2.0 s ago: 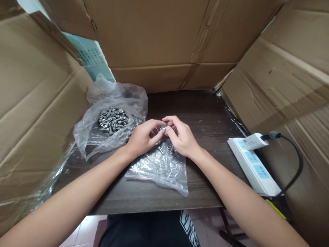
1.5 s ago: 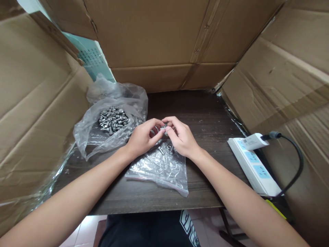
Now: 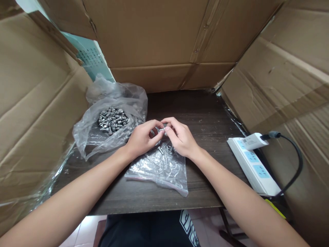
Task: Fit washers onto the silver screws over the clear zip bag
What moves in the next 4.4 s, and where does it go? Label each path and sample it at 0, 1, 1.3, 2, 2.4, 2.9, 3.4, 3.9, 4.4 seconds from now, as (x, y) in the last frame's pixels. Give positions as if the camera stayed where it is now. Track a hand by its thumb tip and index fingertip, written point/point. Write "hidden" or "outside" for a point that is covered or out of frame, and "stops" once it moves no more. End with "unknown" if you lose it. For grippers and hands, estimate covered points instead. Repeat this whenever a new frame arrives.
right hand: (166, 128)/(161, 125) (168, 132)/(165, 116) (167, 129)/(163, 118) (169, 132)/(163, 121) (169, 131)/(163, 121) (167, 133)/(160, 124) (166, 128)/(162, 126) (167, 127)/(165, 130) (166, 126)/(167, 133)

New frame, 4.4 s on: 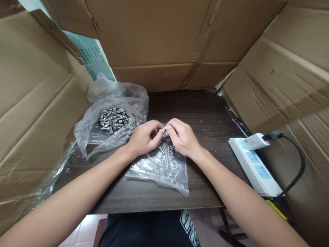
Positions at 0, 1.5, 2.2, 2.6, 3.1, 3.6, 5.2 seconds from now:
right hand: (167, 125)/(168, 133) (169, 126)/(163, 123) (167, 128)/(161, 124) (166, 129)/(162, 124) (166, 132)/(162, 123) (167, 128)/(163, 123) (168, 128)/(163, 124)

